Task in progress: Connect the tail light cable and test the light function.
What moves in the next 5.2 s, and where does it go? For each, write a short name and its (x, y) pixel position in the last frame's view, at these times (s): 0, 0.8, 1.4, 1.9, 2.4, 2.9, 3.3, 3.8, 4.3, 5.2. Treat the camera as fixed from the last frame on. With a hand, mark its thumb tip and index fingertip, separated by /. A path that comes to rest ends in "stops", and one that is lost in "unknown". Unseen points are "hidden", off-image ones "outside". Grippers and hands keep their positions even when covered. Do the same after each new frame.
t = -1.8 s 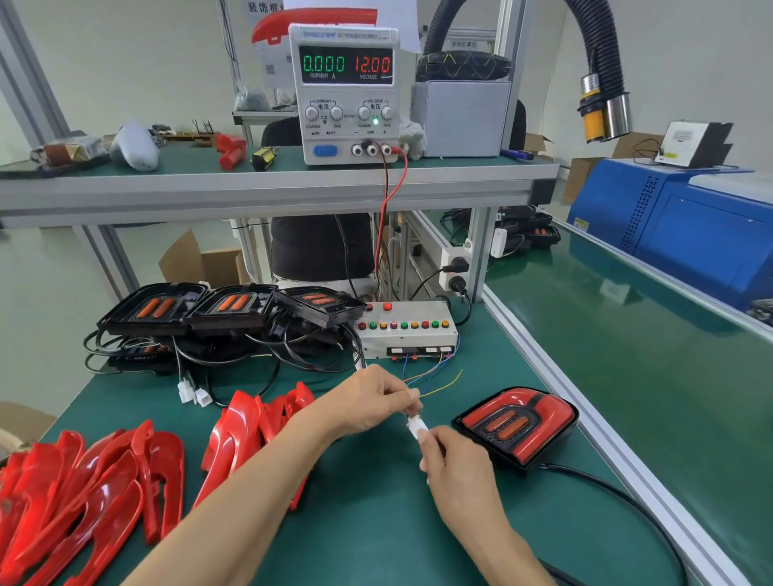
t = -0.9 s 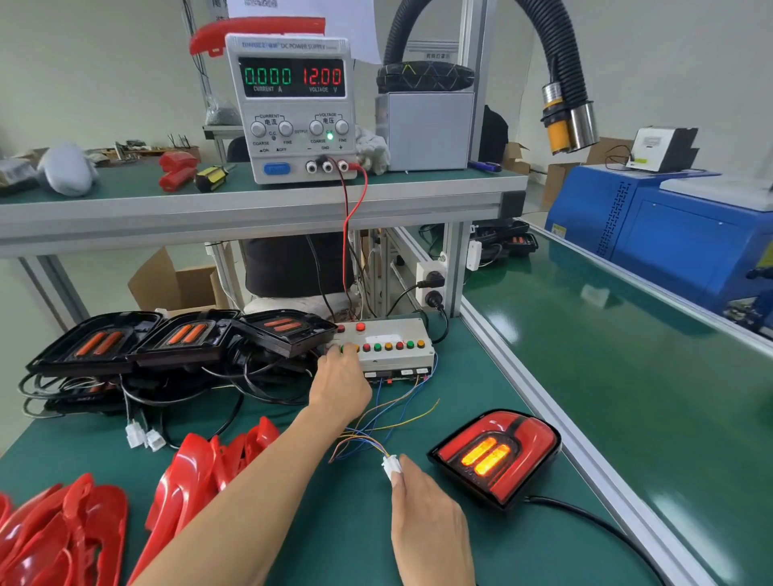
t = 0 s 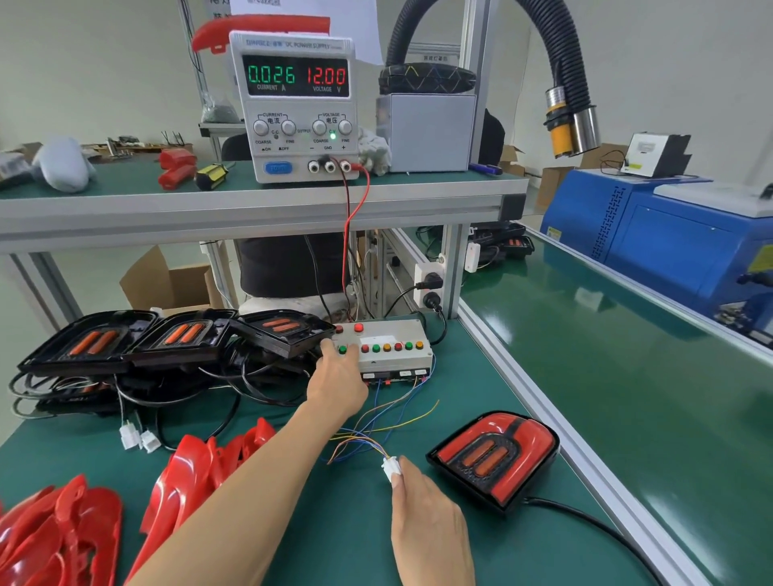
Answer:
left hand: (354, 378)/(351, 349) (354, 378)/(351, 348) (399, 374)/(411, 340) (403, 372)/(409, 343) (401, 375)/(405, 343) (404, 377)/(405, 342) (400, 376)/(404, 343) (404, 373)/(407, 364) (387, 452)/(360, 469) (383, 445)/(357, 470)
right hand: (398, 464)/(387, 449) (396, 465)/(386, 456) (396, 462)/(391, 461) (395, 462)/(390, 463) (395, 462)/(389, 462) (395, 463)/(390, 457) (397, 462)/(390, 460) (397, 465)/(390, 463) (366, 498)/(385, 489) (362, 477)/(387, 479)

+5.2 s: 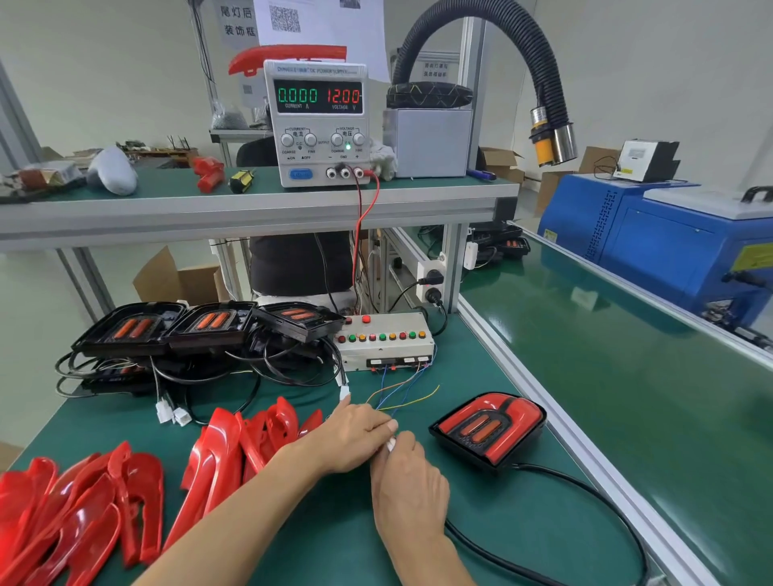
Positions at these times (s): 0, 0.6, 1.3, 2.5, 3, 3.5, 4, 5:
red and black tail light with cable: (489, 429) (489, 429) (494, 432) (563, 343) (552, 339) (541, 343) stops
white test connector with coloured wires: (390, 442) (383, 462) (409, 459) stops
left hand: (392, 417)/(368, 439) (386, 429)/(378, 435) (462, 415)/(449, 436) (411, 348)/(422, 341) (427, 407)/(447, 399) (437, 420)/(457, 416) (391, 424)/(404, 417) (225, 356)/(230, 313)
right hand: (373, 443)/(395, 445) (375, 570)/(397, 503) (558, 519)/(549, 520) (579, 336)/(586, 362) (563, 330)/(578, 354) (563, 328)/(580, 357) (461, 392)/(462, 377) (302, 323)/(299, 334)

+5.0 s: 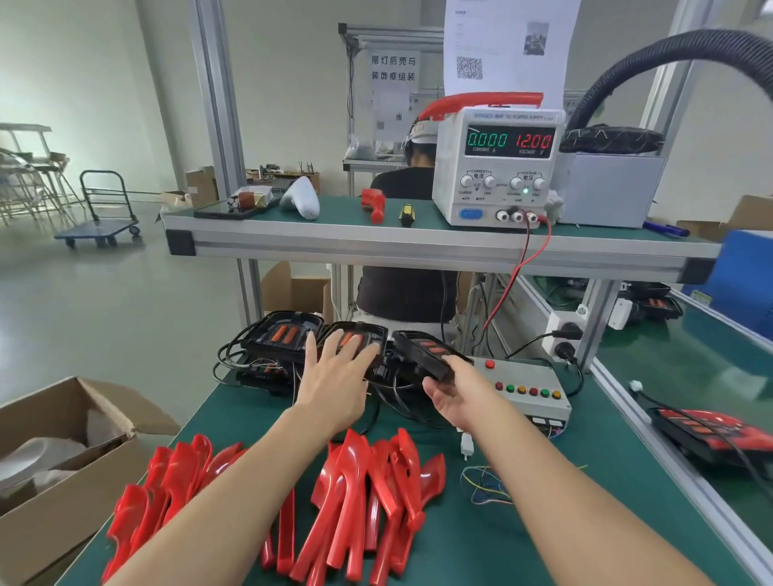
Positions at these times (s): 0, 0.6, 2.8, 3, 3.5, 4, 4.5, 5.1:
black tail light housing with cable: (423, 356) (512, 375) hidden outside outside outside outside outside
curved red plastic lens: hidden hidden hidden hidden (377, 479) (386, 458) (573, 537) (572, 551)
left hand: (363, 378)/(373, 337) (409, 392)/(392, 387) (388, 481)/(369, 500) (404, 482)/(376, 492) (381, 479)/(367, 510) (392, 490)/(388, 516) outside (506, 544)/(464, 544)
right hand: (437, 359)/(430, 368) (536, 397)/(508, 415) unknown

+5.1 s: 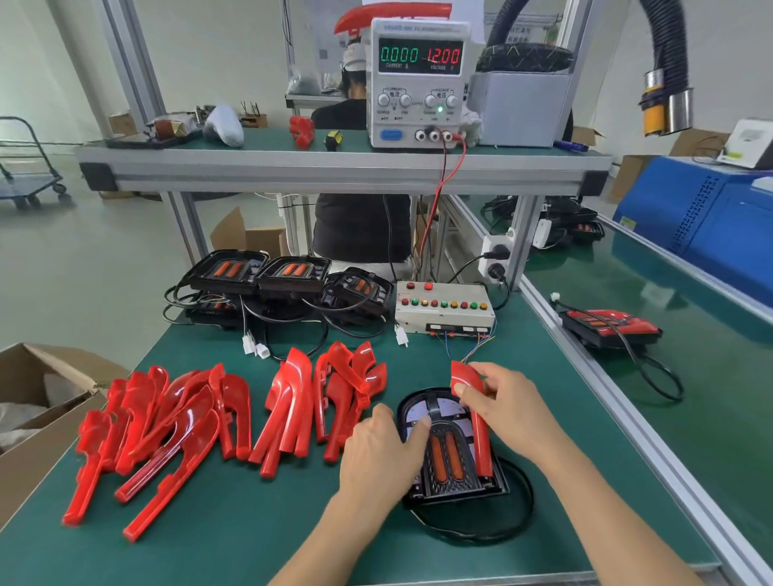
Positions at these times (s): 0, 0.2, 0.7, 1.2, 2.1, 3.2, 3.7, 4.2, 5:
black tail light housing with cable: (451, 447) (451, 448) (457, 452) (458, 448) (457, 447) (435, 434) stops
curved red plastic lens: (476, 413) (477, 421) (481, 440) (480, 438) (481, 435) (454, 400) (450, 401) stops
left hand: (424, 413)/(394, 421) (421, 405)/(396, 420) (410, 410)/(407, 418) (408, 411)/(405, 408) (414, 407)/(410, 404) (424, 370)/(425, 378) (418, 369)/(418, 376) stops
right hand: (456, 384)/(456, 374) (458, 392)/(458, 371) (462, 406)/(467, 388) (464, 405)/(468, 376) (462, 407)/(467, 371) (490, 413)/(465, 449) (479, 420)/(454, 439) (476, 424)/(450, 430) (477, 426)/(453, 427)

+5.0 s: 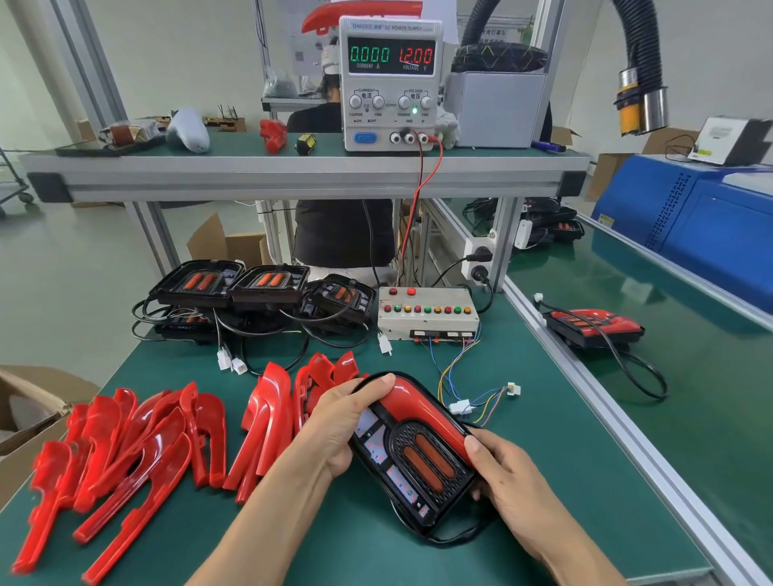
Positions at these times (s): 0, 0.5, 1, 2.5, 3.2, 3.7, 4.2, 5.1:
left hand: (396, 384)/(400, 389) (391, 378)/(395, 387) (403, 394)/(395, 386) (414, 405)/(395, 388) (415, 403)/(399, 389) (414, 409)/(405, 385) (408, 403)/(397, 384) (400, 391)/(387, 389)
right hand: (463, 440)/(439, 441) (453, 424)/(433, 431) (458, 432)/(440, 432) (444, 431)/(435, 444) (439, 424)/(430, 443) (418, 394)/(415, 408) (437, 415)/(429, 430) (475, 413)/(460, 461)

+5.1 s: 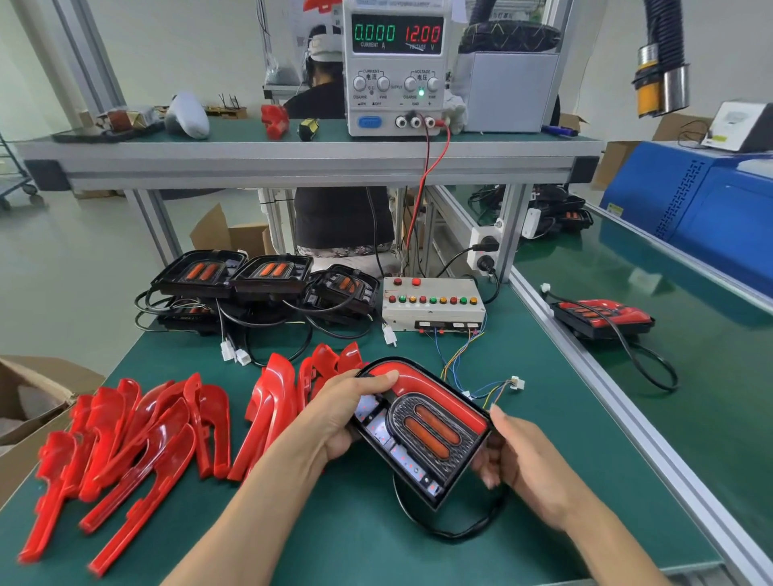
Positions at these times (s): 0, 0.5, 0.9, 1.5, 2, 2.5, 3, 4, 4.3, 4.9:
black tail light housing with cable: (422, 429) (435, 451) (448, 456) (454, 454) (470, 435) (464, 434) (465, 435) (458, 435) stops
curved red plastic lens: (442, 395) (450, 410) (463, 417) (472, 423) (490, 418) (484, 418) (486, 418) (480, 417) stops
curved red plastic lens: (219, 425) (219, 425) (219, 425) (219, 425) (219, 425) (217, 418) (231, 364) (423, 418) stops
left hand: (406, 383)/(392, 380) (408, 391)/(407, 391) (419, 397)/(423, 389) (403, 374)/(402, 366) (187, 436)/(193, 443) (224, 419)/(221, 411) (227, 364)/(231, 382) (429, 406)/(412, 412) (436, 408)/(414, 407) (432, 413)/(412, 415)
right hand: (482, 405)/(466, 452) (464, 412)/(475, 451) (427, 375)/(429, 404) (435, 413)/(439, 402) (473, 398)/(466, 390) (466, 403)/(466, 403) (469, 405)/(465, 393) (463, 405)/(461, 392) stops

